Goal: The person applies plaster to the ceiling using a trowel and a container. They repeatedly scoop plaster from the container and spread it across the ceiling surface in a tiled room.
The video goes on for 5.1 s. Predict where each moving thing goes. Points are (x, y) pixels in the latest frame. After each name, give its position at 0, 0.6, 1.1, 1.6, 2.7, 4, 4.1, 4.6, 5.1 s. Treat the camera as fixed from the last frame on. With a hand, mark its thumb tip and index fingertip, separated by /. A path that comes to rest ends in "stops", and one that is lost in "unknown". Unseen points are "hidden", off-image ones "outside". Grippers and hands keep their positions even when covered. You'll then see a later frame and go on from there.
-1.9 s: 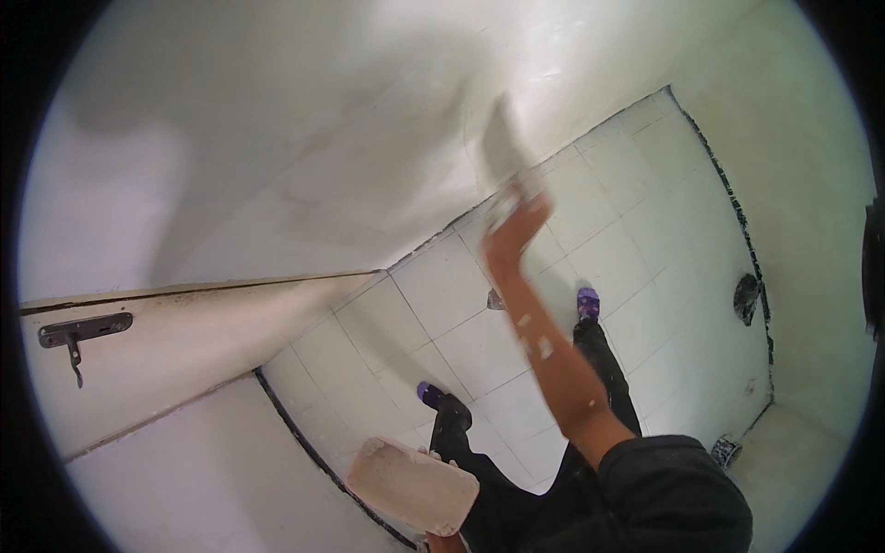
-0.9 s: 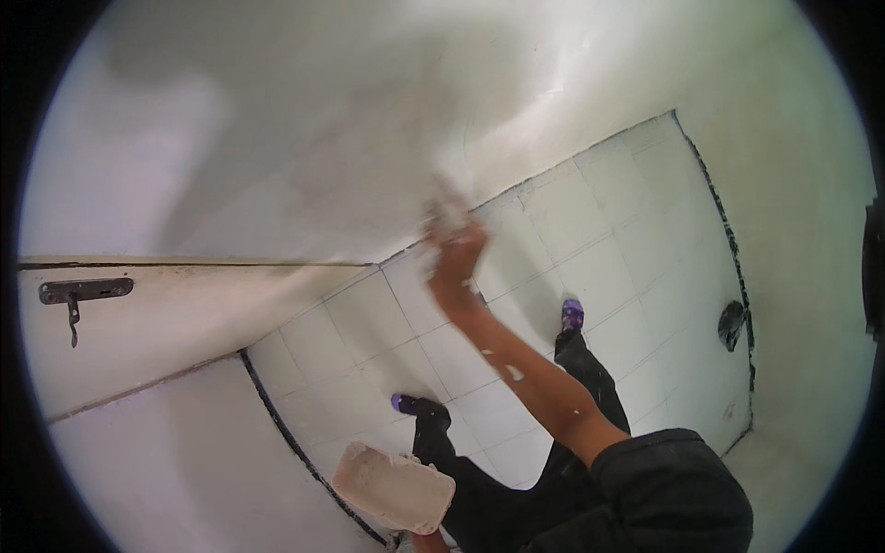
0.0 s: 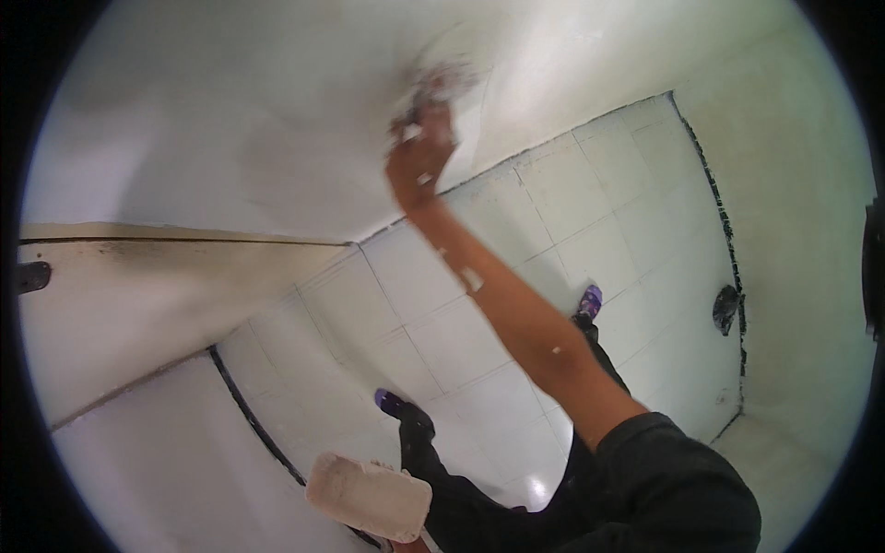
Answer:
pink plastic plaster tub: (368, 496) (387, 500) (403, 485) outside hidden outside outside (519, 496) hidden
plaster-covered scraper trowel: (429, 91) (412, 120) (534, 468) hidden hidden hidden hidden (641, 549) (532, 251)
left hand: (350, 500)/(359, 468) (368, 497)/(376, 467) (353, 515)/(357, 470) unknown
right hand: (412, 129)/(417, 111) (404, 146)/(408, 108) (588, 502)/(572, 445) unknown

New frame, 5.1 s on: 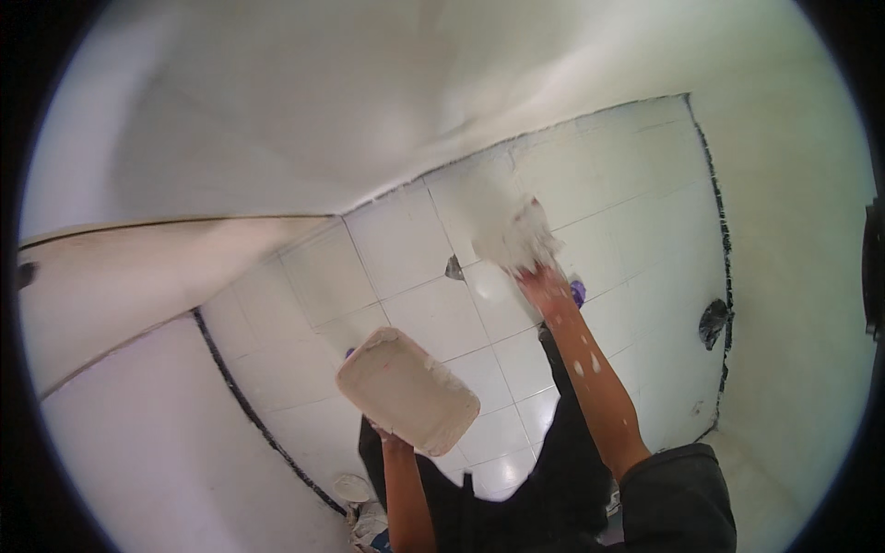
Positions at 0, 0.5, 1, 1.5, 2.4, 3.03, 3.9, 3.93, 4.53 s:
plaster-covered scraper trowel: (519, 239) (458, 166) (464, 135) (480, 1) (461, 155) (479, 60) (483, 185) (484, 185) (478, 129)
right hand: (528, 263)/(521, 248) (470, 167)/(465, 162) (477, 128)/(472, 123) outside (478, 146)/(467, 142) (496, 70)/(488, 65) (497, 180)/(491, 174) (499, 181)/(494, 176) (500, 123)/(488, 117)

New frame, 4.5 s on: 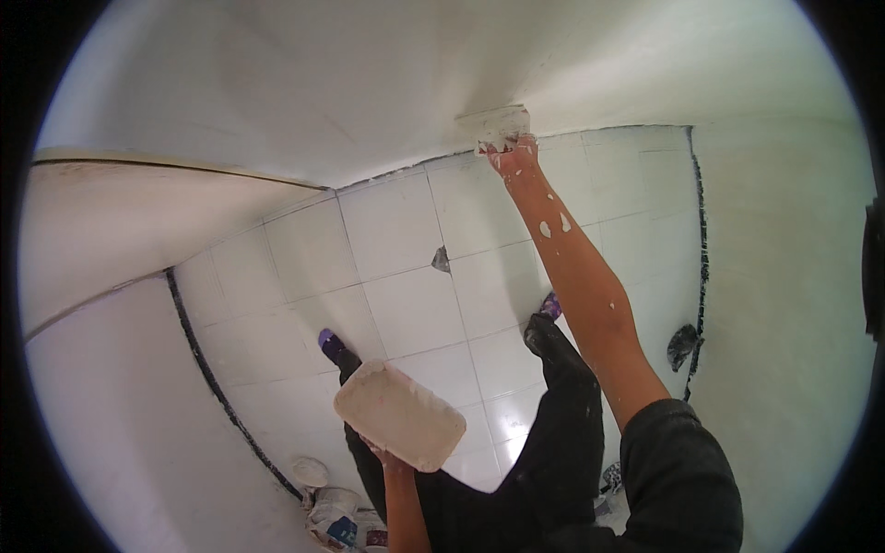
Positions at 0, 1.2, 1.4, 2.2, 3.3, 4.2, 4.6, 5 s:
pink plastic plaster tub: hidden hidden hidden hidden hidden (314, 538) outside hidden
plaster-covered scraper trowel: (496, 127) (431, 116) (503, 106) (525, 2) (450, 154) outside hidden hidden
right hand: (520, 126)/(508, 118) (447, 153)/(440, 130) (550, 108)/(528, 95) (472, 42)/(462, 20) (469, 153)/(460, 147) outside unknown

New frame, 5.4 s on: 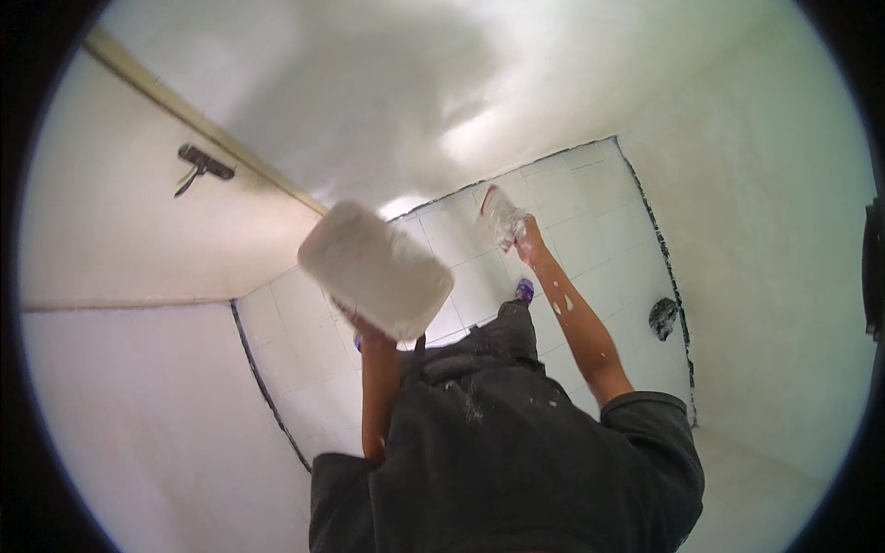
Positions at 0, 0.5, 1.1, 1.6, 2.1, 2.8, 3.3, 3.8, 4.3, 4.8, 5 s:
pink plastic plaster tub: (375, 271) (388, 360) (343, 358) (361, 365) (330, 379) (311, 384) (332, 368) (452, 274) (437, 294) (406, 312) (417, 309)
plaster-covered scraper trowel: (501, 218) (501, 141) (394, 159) (461, 117) (459, 139) (445, 143) (326, 221) (559, 236) (530, 311) (482, 312) (524, 302)
left hand: (341, 288)/(357, 254) (382, 356)/(392, 337) (332, 359)/(346, 339) (353, 365)/(366, 344) (323, 379)/(333, 359) (304, 382)/(314, 363) (321, 368)/(333, 347) (418, 293)/(430, 266) (379, 305)/(400, 271) (350, 326)/(368, 287) (365, 326)/(378, 286)
right hand: (504, 235)/(502, 218) (506, 149)/(501, 145) (411, 167)/(410, 156) (457, 125)/(460, 112) (459, 149)/(469, 141) (438, 150)/(441, 142) (338, 230)/(332, 214) (582, 269)/(576, 237) (539, 339)/(548, 307) (526, 350)/(500, 322) (560, 322)/(543, 299)

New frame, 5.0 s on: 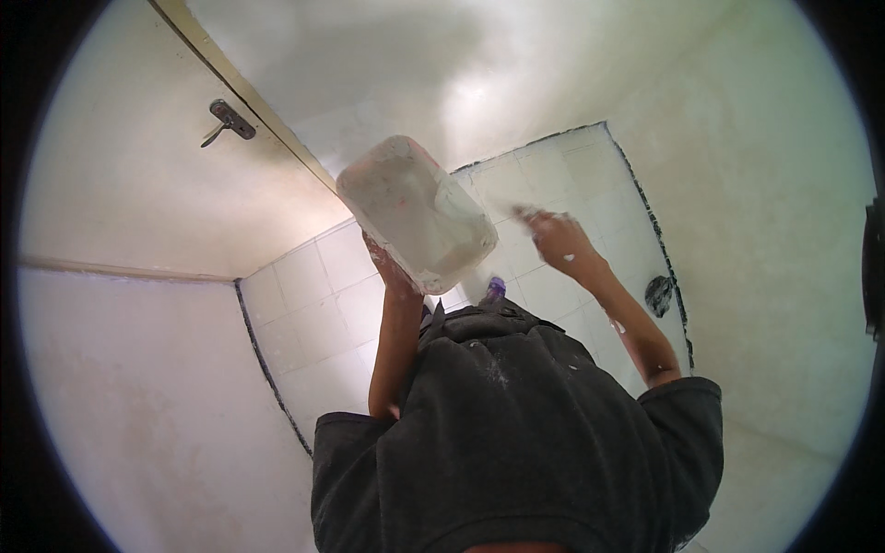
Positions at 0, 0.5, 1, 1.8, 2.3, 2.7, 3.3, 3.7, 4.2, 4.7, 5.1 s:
pink plastic plaster tub: (416, 214) (466, 198) (502, 194) (525, 184) (467, 238) (343, 283) hidden hidden hidden hidden hidden
plaster-covered scraper trowel: (509, 210) (563, 211) (564, 197) (580, 155) (537, 177) (444, 207) (440, 192) (425, 186) (414, 162) (424, 178) (420, 185)
left hand: (371, 225)/(383, 199) (440, 210)/(441, 194) (499, 216)/(476, 193) (521, 196)/(503, 180) (420, 243)/(436, 229) (313, 281)/(325, 273) unknown
right hand: (542, 227)/(525, 207) (602, 221)/(583, 205) (580, 214)/(580, 202) (594, 169)/(582, 160) (554, 176)/(540, 174) (456, 212)/(455, 209) (437, 202)/(438, 198) (432, 180)/(429, 179) (421, 155)/(418, 152) (430, 180)/(428, 178) (428, 179)/(425, 178)

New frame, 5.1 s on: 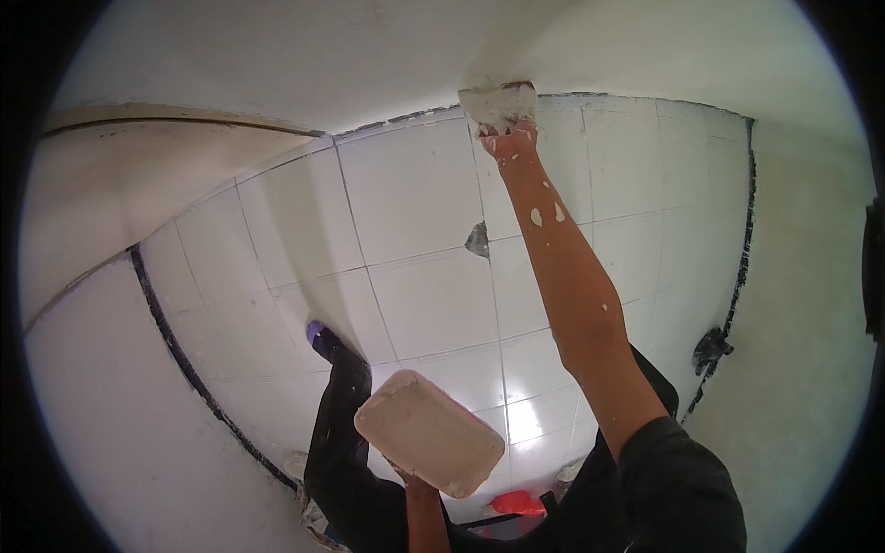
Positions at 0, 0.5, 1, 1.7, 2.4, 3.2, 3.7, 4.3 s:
plaster-covered scraper trowel: (499, 106) (554, 62) hidden (502, 103) hidden (522, 113) (536, 138) (602, 17)
right hand: (527, 101)/(515, 94) (604, 54)/(572, 43) unknown

